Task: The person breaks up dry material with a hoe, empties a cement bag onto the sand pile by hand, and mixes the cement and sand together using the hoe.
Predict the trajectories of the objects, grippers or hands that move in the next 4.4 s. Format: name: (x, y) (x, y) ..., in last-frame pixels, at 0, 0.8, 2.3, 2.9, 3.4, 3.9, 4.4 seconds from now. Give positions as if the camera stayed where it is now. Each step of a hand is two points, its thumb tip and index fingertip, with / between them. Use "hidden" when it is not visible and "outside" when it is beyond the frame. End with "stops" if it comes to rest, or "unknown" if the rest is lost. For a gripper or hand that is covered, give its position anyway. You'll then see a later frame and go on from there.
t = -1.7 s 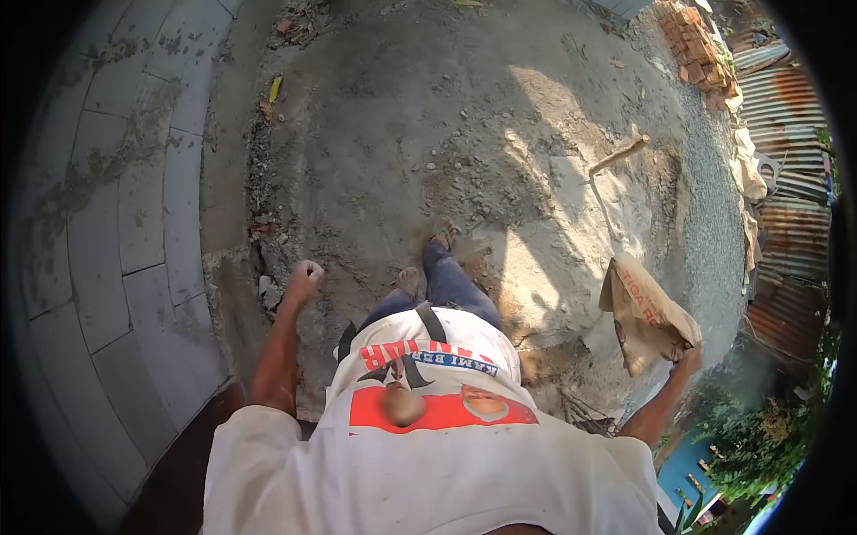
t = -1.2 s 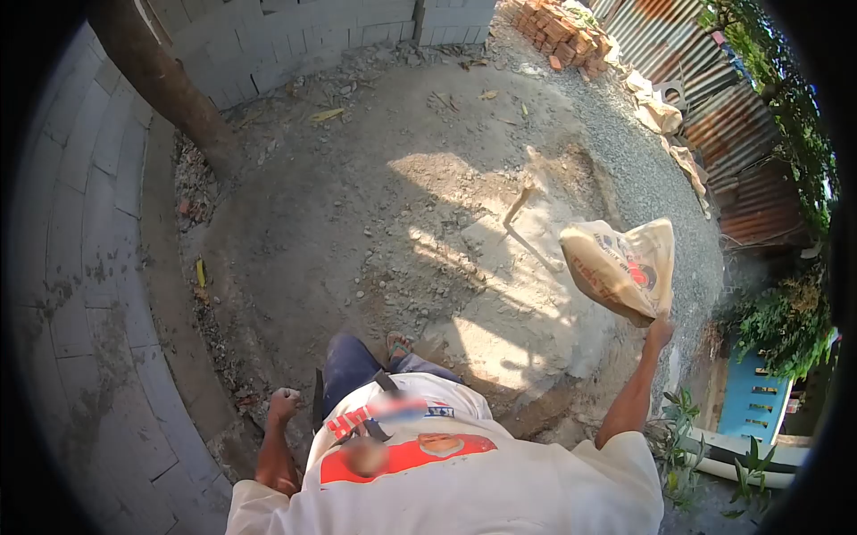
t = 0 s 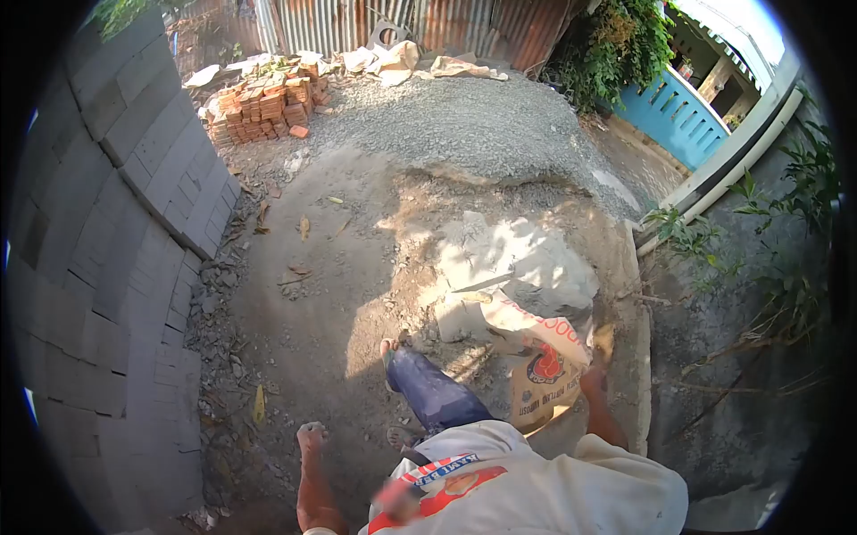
brown paper cement bag: (544, 364) (514, 209) (305, 17) hidden hidden hidden hidden
left hand: (318, 424)/(321, 425) (271, 266)/(272, 270) (259, 149)/(262, 152) (367, 203)/(372, 204) (373, 186)/(378, 184) (428, 238)/(424, 239) (483, 276)/(466, 288)
right hand: (585, 370)/(592, 369) (535, 224)/(541, 225) (313, 10)/(315, 7) (245, 166)/(244, 175) (238, 227)/(240, 234) (239, 380)/(247, 385) (260, 383)/(265, 399)

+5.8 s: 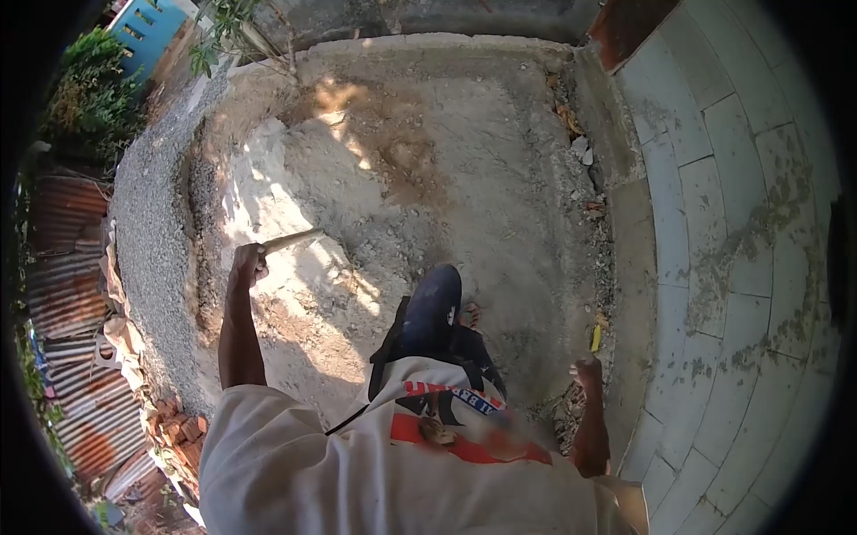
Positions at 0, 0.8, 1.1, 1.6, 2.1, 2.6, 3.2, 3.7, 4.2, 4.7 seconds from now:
hoe with wooden handle: (292, 241) (455, 106) (479, 99) (394, 171) (387, 134) (351, 84) (403, 144) (432, 141) (360, 165) (422, 140)
left hand: (260, 248)/(259, 253) (437, 65)/(428, 77) (432, 33)/(428, 43) (334, 177)/(331, 177) (420, 197)/(407, 200) (376, 94)/(375, 109) (425, 135)/(428, 143) (479, 138)/(480, 144) (409, 148)/(411, 152) (465, 128)/(469, 134)
right hand: (575, 362)/(578, 355) (484, 95)/(478, 111) (494, 81)/(482, 89) (373, 128)/(378, 127) (335, 131)/(340, 126) (305, 76)/(308, 75) (363, 141)/(364, 138) (400, 142)/(403, 138) (334, 168)/(336, 166) (394, 146)/(396, 143)

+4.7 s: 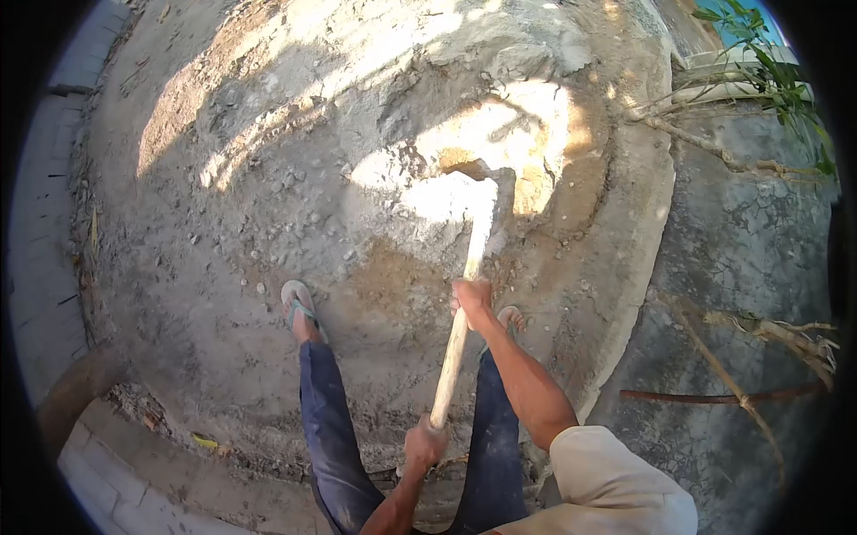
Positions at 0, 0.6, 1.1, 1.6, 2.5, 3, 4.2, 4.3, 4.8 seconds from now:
hoe with wooden handle: (466, 301) (451, 171) (394, 175) (413, 287) (459, 134) (457, 275) (355, 152) (351, 168) (436, 328)
left hand: (444, 427)/(433, 424) (412, 323)/(402, 308) (423, 318)/(416, 317) (423, 423)/(413, 420) (468, 282)/(463, 281) (450, 417)/(441, 409) (377, 274)/(372, 270) (376, 301)/(369, 299) (423, 460)/(409, 456)
right hand: (454, 282)/(458, 289) (423, 140)/(426, 151) (377, 140)/(391, 149) (400, 267)/(403, 273) (450, 101)/(452, 107) (445, 256)/(447, 261) (345, 111)/(347, 119) (347, 132)/(353, 138) (418, 330)/(424, 335)

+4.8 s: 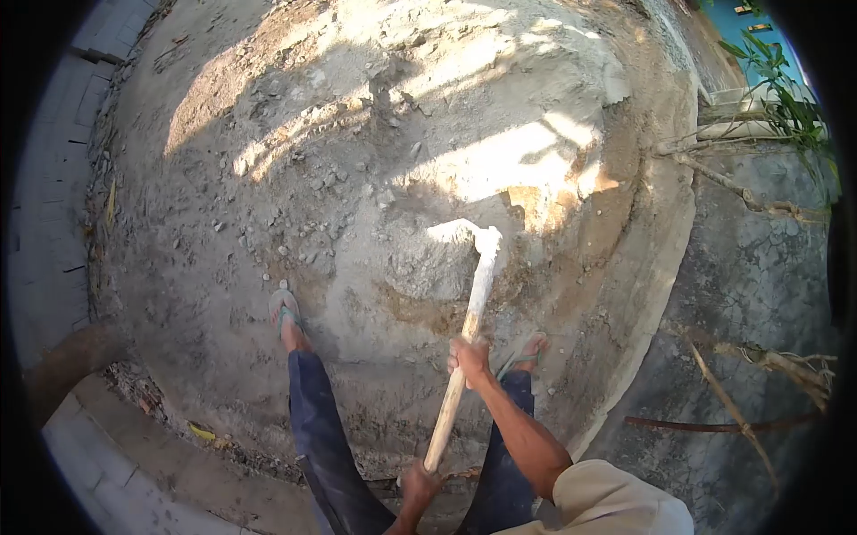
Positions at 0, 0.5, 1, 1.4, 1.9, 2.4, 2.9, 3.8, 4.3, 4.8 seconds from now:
hoe with wooden handle: (467, 341) (616, 265) (539, 257) (488, 345) (610, 239) (517, 205) (484, 329) (504, 141) (490, 251) (469, 384)
left hand: (440, 472)/(425, 466) (488, 382)/(482, 365) (493, 361)/(479, 352) (425, 469)/(413, 463) (494, 365)/(484, 349) (488, 315)/(477, 311) (443, 461)/(431, 453) (473, 260)/(461, 250) (473, 367)/(459, 361) (435, 509)/(426, 501)
right hand: (451, 342)/(457, 347) (601, 255)/(606, 261) (541, 221)/(541, 228) (477, 346)/(481, 350) (605, 236)/(607, 237) (511, 179)/(513, 184) (466, 347)/(471, 345) (499, 115)/(502, 125) (479, 230)/(487, 237) (443, 430)/(448, 430)

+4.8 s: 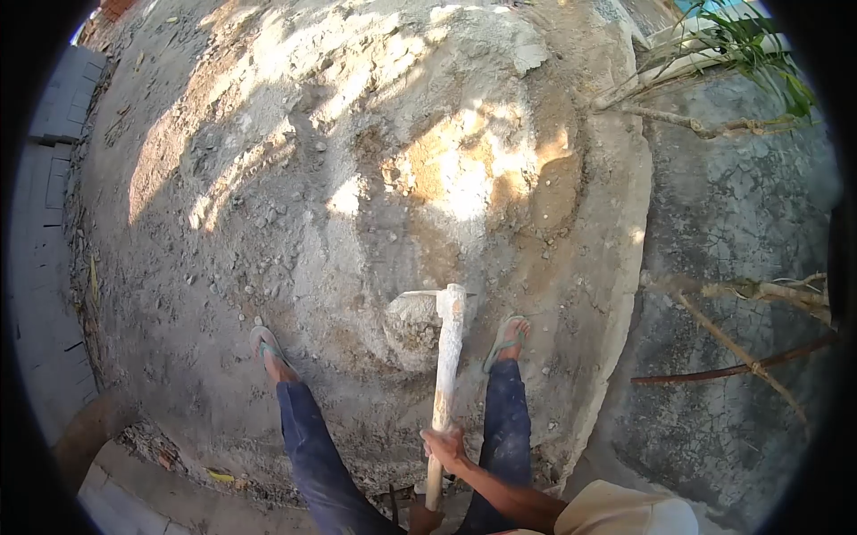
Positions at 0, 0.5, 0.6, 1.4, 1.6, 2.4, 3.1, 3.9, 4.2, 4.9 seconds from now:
hoe with wooden handle: (445, 381) (547, 125) (533, 120) (480, 338) (476, 372) (485, 138) (474, 342) (383, 182) (416, 290) (460, 127)
left hand: (442, 509)/(432, 502) (510, 247)/(493, 240) (519, 231)/(504, 227) (449, 465)/(437, 461) (442, 497)/(430, 488) (494, 247)/(488, 248) (462, 467)/(451, 463) (404, 306)/(395, 301) (437, 417)/(427, 414) (426, 304)/(414, 295)
right hand: (423, 431)/(428, 430) (543, 96)/(546, 96) (529, 87)/(531, 90) (462, 348)/(466, 353) (447, 417)/(456, 417) (472, 137)/(470, 139) (448, 401)/(459, 393) (374, 190)/(379, 198) (407, 310)/(410, 315) (401, 184)/(413, 178)

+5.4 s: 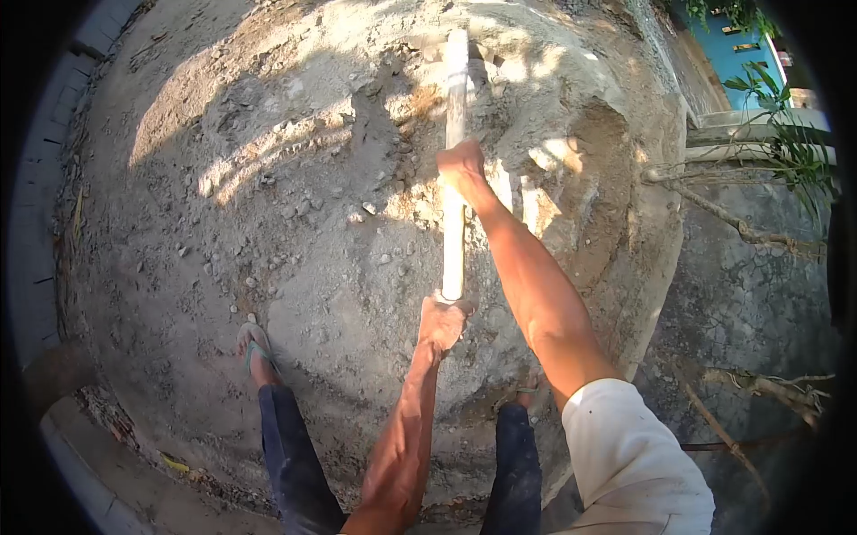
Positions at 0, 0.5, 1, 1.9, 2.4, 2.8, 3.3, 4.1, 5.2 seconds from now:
hoe with wooden handle: (455, 163) (475, 365) (580, 214) (492, 409) (554, 408) (449, 459) (399, 502) (402, 493) (444, 486)
left hand: (471, 305)/(461, 300) (441, 500)/(426, 493) (471, 382)/(460, 369) outside (419, 527)/(414, 512) outside outside outside outside
right hand: (443, 156)/(446, 158) (453, 395)/(458, 403) (547, 255)/(553, 269) (465, 421)/(461, 430) (585, 343)/(580, 361) (447, 391)/(452, 398) (395, 470)/(402, 475) (392, 461)/(394, 464) (440, 477)/(442, 481)

